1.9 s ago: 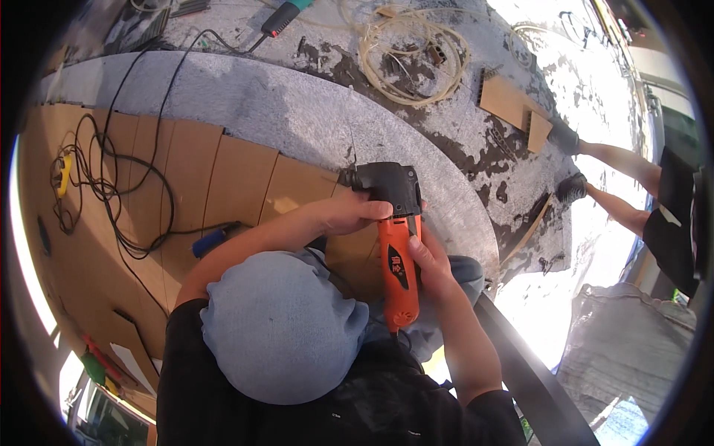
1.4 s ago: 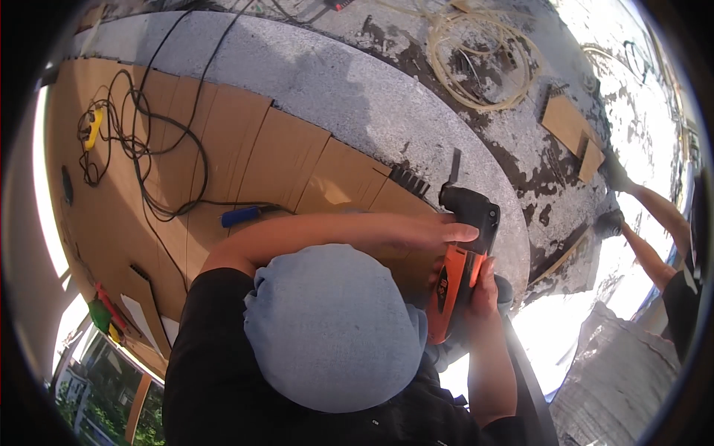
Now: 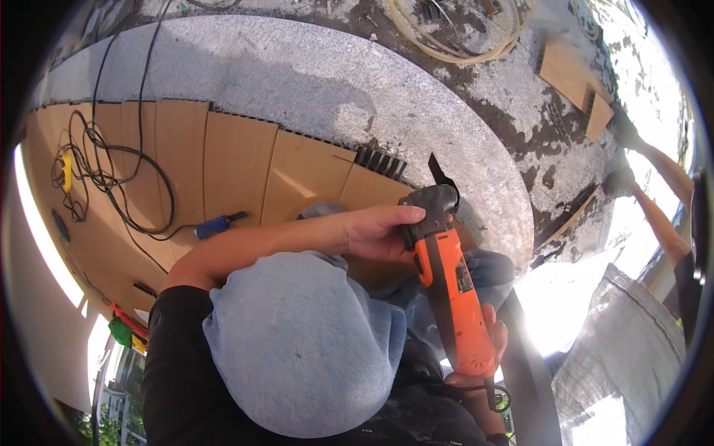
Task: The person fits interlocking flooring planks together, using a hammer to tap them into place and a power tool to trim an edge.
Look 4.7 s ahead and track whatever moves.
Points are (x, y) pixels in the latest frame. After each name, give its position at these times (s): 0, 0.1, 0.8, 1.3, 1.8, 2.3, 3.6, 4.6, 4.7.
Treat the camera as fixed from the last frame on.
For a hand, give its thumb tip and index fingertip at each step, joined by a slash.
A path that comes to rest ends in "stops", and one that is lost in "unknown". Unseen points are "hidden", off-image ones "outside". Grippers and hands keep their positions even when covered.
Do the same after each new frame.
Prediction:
orange oscillating multi-tool: (448, 279) (449, 280) (435, 286) (430, 279) (423, 275) (417, 273) (406, 268) (464, 321) (462, 321)
left hand: (420, 210)/(448, 227) (418, 214)/(446, 223) (424, 220)/(421, 229) (418, 216)/(417, 228) (412, 212)/(408, 226) (405, 209)/(403, 222) (395, 203)/(395, 219) (354, 57)/(344, 35) (346, 74)/(337, 55)
right hand: (469, 360)/(494, 302) (447, 379)/(499, 315) (437, 356)/(466, 320) (429, 345)/(461, 305) (423, 341)/(454, 300) (415, 340)/(442, 296) (409, 334)/(435, 287) (454, 392)/(498, 343) (450, 391)/(493, 343)

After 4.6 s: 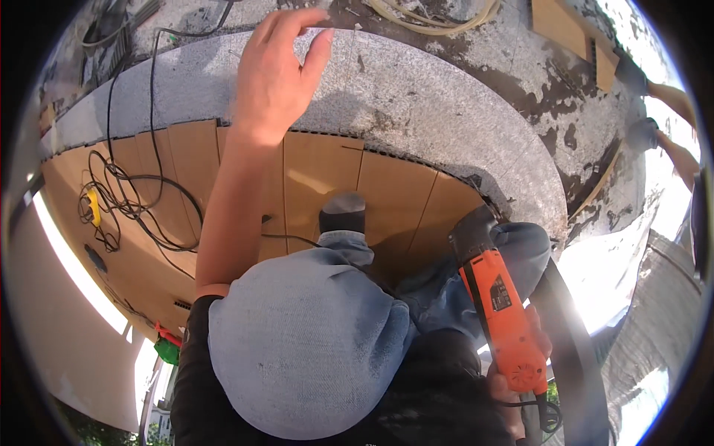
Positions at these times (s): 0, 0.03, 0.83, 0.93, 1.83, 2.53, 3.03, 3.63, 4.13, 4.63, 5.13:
orange oscillating multi-tool: (499, 301) (496, 302) (450, 395) (431, 376) (316, 368) (422, 350) (199, 258) (166, 221) (159, 223) (165, 224) (167, 225)
left hand: (339, 43)/(324, 26) (334, 61)/(322, 45) (385, 283)/(400, 268) (372, 287)/(393, 265) (303, 291)/(295, 259) (314, 239)/(301, 211) (180, 244)/(183, 234) (171, 257)/(180, 245) (184, 288)/(193, 279) (173, 255)/(183, 250) (177, 250)/(187, 246)
right hand: (490, 380)/(536, 323) (486, 380)/(531, 323) (440, 398)/(478, 363) (423, 390)/(456, 368) (367, 295)/(331, 281) (348, 299)/(338, 257) (436, 224)/(430, 187) (529, 307)/(544, 295) (516, 251)/(529, 244) (526, 250)/(534, 240) (534, 238)/(541, 230)

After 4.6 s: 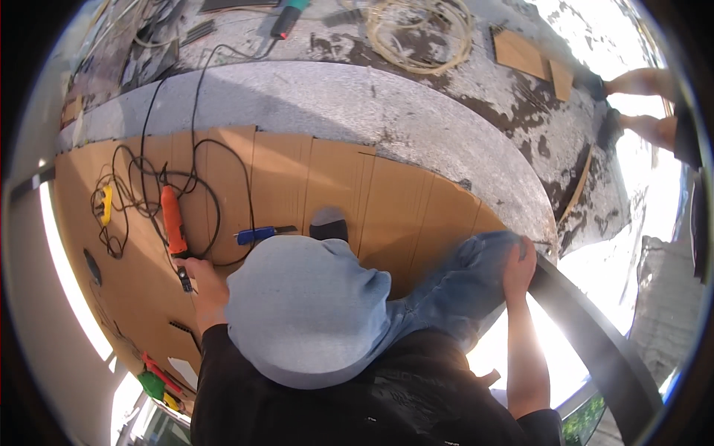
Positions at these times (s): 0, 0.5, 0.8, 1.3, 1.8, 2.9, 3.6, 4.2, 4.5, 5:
orange oscillating multi-tool: (174, 226) (174, 226) (173, 226) (177, 219) (183, 214) (187, 209) stops
left hand: (174, 260)/(184, 260) (181, 252)/(190, 254) (181, 254)/(191, 257) (181, 255)/(199, 264) (201, 242)/(189, 247) (317, 195)/(309, 167) (313, 192)/(309, 166) unknown

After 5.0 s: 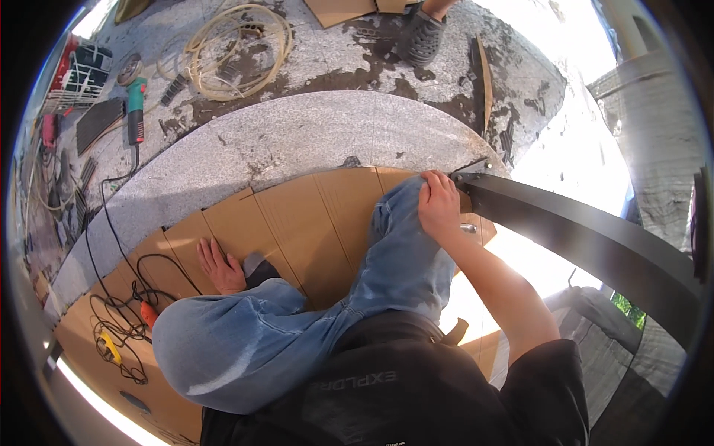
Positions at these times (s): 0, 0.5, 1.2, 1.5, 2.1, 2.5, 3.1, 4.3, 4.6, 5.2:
left hand: (229, 255)/(213, 238) (226, 253)/(212, 238) (228, 255)/(213, 240) (230, 254)/(216, 239) (234, 254)/(218, 237) (236, 252)/(220, 237) (233, 254)/(218, 238) (236, 255)/(219, 240) (236, 251)/(221, 236) (240, 240)/(224, 228)

